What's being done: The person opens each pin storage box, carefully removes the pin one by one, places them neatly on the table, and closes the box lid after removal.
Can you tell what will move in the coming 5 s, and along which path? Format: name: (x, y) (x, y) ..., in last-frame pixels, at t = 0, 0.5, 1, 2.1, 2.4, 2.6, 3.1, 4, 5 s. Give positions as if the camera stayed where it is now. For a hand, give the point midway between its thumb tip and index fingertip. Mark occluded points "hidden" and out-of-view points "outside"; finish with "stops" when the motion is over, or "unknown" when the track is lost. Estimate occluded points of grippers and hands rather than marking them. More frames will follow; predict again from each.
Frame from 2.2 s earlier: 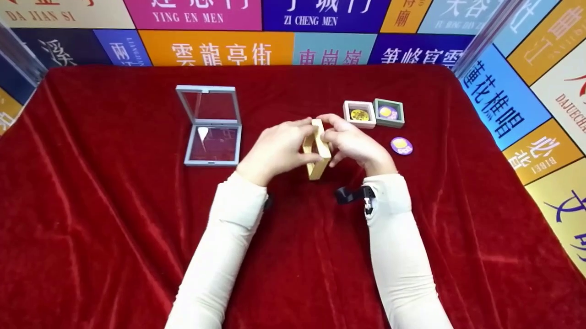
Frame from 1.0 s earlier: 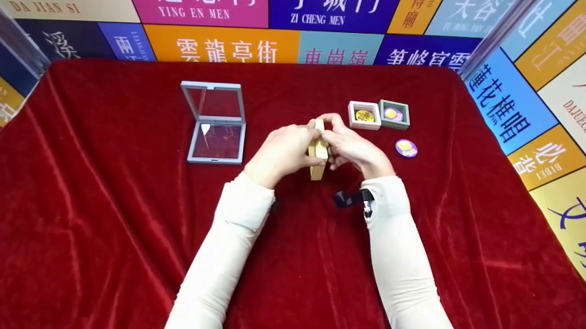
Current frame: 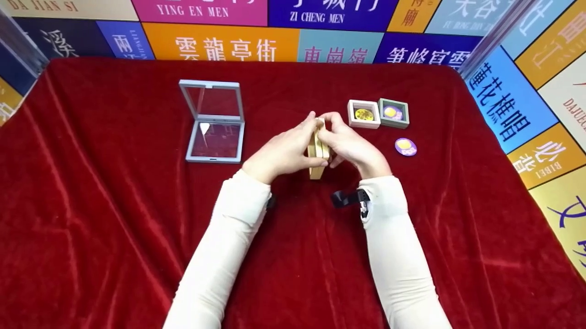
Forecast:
yellow hinged pin box: (318, 150) (319, 150) (327, 152) (332, 158) (329, 161) (330, 163) (335, 163) (338, 159) (338, 159)
red and white round pin: hidden hidden hidden hidden hidden hidden (335, 154) (367, 139) (445, 129)
right hand: (324, 126) (323, 121) (342, 125) (342, 144) (330, 157) (330, 154) (342, 154) (374, 138) (452, 125)

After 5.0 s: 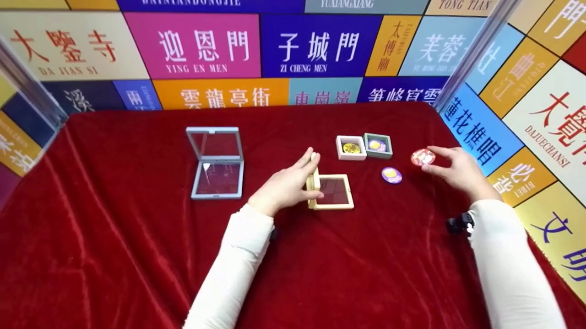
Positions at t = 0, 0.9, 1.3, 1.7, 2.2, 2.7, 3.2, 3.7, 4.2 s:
red and white round pin: (422, 157) (414, 172) (413, 175) stops
left hand: (327, 170) (327, 170) (326, 170) (328, 169) (327, 171) (324, 170) (321, 169) (311, 168) (302, 159)
right hand: (429, 153) (421, 168) (420, 173) (422, 159) (340, 165) (329, 176) (331, 177) (333, 185) (336, 196)

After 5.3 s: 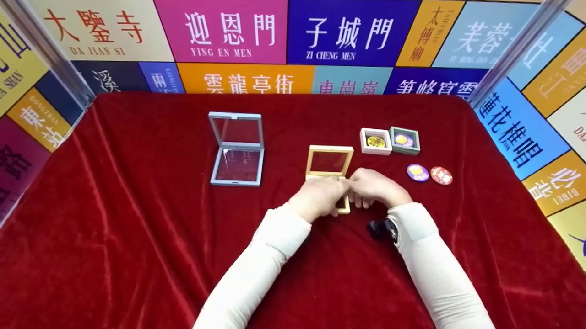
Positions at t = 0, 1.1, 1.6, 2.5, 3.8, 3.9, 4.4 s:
yellow hinged pin box: (329, 174) (283, 149) stops
pale pink hinged pin box: (375, 141) (375, 141) (375, 141) (375, 141) (372, 166) (372, 165) (368, 163)
yellow round pin with dark print: (375, 142) (375, 142) (375, 142) (375, 142) hidden hidden (368, 165)
left hand: (344, 203) (299, 174) (298, 174) (312, 166) (320, 165) stops
right hand: (352, 187) (349, 188) (349, 189) (372, 157) (372, 178) stops

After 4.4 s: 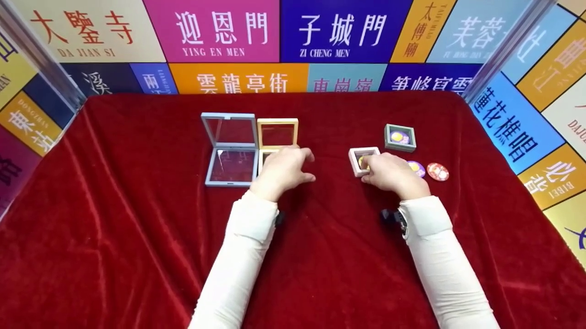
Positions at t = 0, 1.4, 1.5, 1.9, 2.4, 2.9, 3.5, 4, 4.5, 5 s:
pale pink hinged pin box: (364, 161) (378, 199) (378, 199) (377, 198) (369, 191) (356, 185) stops
yellow round pin with dark print: (363, 163) (380, 200) (380, 200) (379, 199) (370, 193) (355, 187) hidden hidden hidden hidden
left hand: (318, 167) (320, 171) (320, 171) (326, 175) (331, 184) (334, 188) (352, 178) stops
right hand: (370, 174) (400, 196) (401, 197) (400, 194) (393, 188) (370, 175) (366, 178) (363, 183) (362, 187) (358, 183)

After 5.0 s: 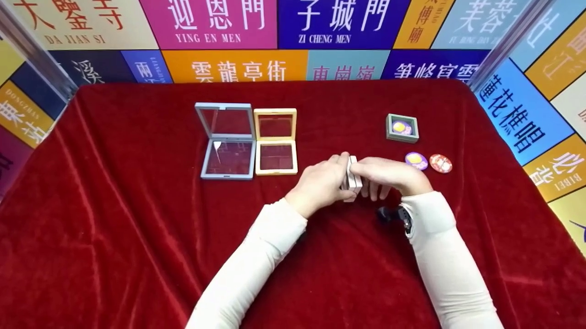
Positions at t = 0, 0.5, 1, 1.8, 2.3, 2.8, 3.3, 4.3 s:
pale pink hinged pin box: (353, 177) (355, 178) (357, 178) (363, 182) (364, 185) stops
right hand: (358, 176) (367, 164) (369, 169) (385, 179) (388, 181) (365, 176) (356, 179) (371, 181)

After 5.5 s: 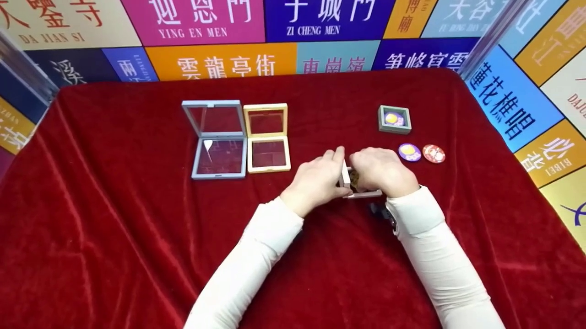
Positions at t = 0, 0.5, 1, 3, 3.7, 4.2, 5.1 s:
pale pink hinged pin box: (359, 182) (360, 180) (360, 179) (360, 180) (357, 184) (351, 180) (338, 150)
yellow round pin with dark print: (354, 178) (379, 168) (444, 159) (443, 173) stops
left hand: (351, 165) (350, 165) (351, 165) (350, 165) (344, 165) (336, 173) (351, 188)
right hand: (367, 175) (388, 169) (446, 158) unknown

